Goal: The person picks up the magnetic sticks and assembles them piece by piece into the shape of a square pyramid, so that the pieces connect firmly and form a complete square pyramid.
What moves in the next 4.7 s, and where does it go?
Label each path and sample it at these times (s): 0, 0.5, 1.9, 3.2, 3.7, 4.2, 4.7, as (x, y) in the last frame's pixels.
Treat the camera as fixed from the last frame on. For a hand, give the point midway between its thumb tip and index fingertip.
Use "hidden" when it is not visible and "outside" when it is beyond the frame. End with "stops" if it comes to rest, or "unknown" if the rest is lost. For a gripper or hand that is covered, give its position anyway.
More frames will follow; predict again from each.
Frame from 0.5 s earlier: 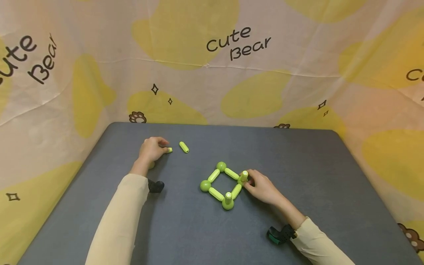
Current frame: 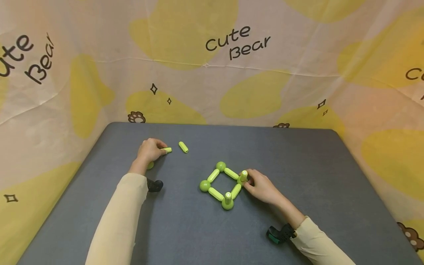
light green magnetic stick: (166, 150) (171, 149) (199, 171) (203, 178) (203, 183) (211, 190) (211, 190)
left hand: (164, 150) (170, 148) (198, 171) (201, 186) (201, 191) (207, 197) (204, 186)

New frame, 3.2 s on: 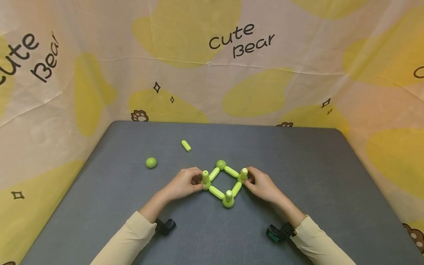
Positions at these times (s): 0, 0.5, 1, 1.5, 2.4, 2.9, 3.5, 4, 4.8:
light green magnetic stick: (205, 177) (206, 181) (213, 188) (214, 189) (214, 189) (222, 193) (231, 197) stops
left hand: (203, 184) (204, 190) (209, 196) (207, 184) (211, 167) (209, 174) (209, 184) (207, 176) (189, 143)
right hand: (240, 178) (238, 171) (237, 167) (241, 169) (239, 187) (243, 183) (245, 179) stops

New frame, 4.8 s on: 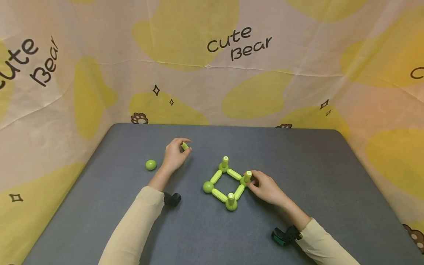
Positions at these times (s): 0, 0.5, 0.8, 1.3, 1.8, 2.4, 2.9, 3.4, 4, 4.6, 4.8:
light green magnetic stick: (185, 147) (186, 148) (187, 149) (187, 151) (188, 152) (189, 151) (195, 156) (202, 164) (208, 176) stops
left hand: (188, 145) (183, 143) (185, 147) (186, 150) (187, 152) (189, 152) (195, 157) (201, 168) (208, 178) stops

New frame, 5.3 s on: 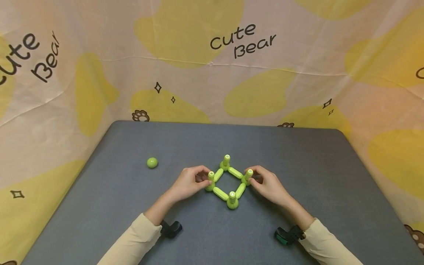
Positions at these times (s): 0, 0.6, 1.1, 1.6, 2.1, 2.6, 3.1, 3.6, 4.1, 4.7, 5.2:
light green magnetic stick: (233, 197) (228, 198) (225, 198) (224, 198) (210, 193) (207, 190) (207, 190) (207, 190) (207, 190) (213, 186) (216, 183)
light green magnetic stick: (211, 177) (215, 177) (215, 177) (217, 177) (216, 171) stops
left hand: (210, 180) (213, 179) (214, 179) (215, 178) (214, 173) (215, 172) (214, 171) (202, 180) (204, 191) (212, 188) (214, 185)
right hand: (244, 176) (239, 178) (234, 179) (232, 180) (230, 186) (228, 186) (227, 186) (237, 171) (233, 163) (229, 167) (226, 170)

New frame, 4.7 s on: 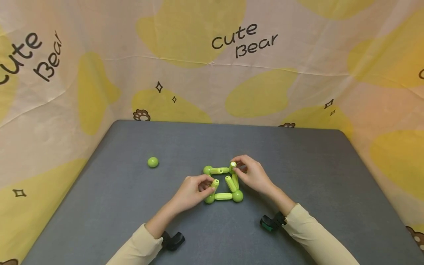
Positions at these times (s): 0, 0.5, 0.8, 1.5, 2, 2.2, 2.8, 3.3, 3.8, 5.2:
left hand: (213, 187) (215, 185) (215, 184) (216, 183) (216, 183) (216, 182) (216, 183) (216, 182) (209, 178) (153, 159)

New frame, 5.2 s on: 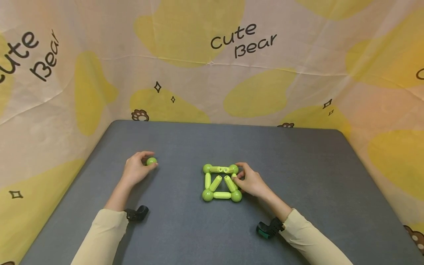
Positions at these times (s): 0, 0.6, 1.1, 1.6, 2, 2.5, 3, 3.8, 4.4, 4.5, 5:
green magnetic ball: (152, 162) (158, 162) (180, 162) (200, 165) (213, 167) (221, 169) (223, 170) stops
left hand: (152, 159) (157, 160) (179, 161) (201, 164) (213, 167) (222, 169) (223, 170) (223, 173) (223, 175) (223, 174) (214, 175)

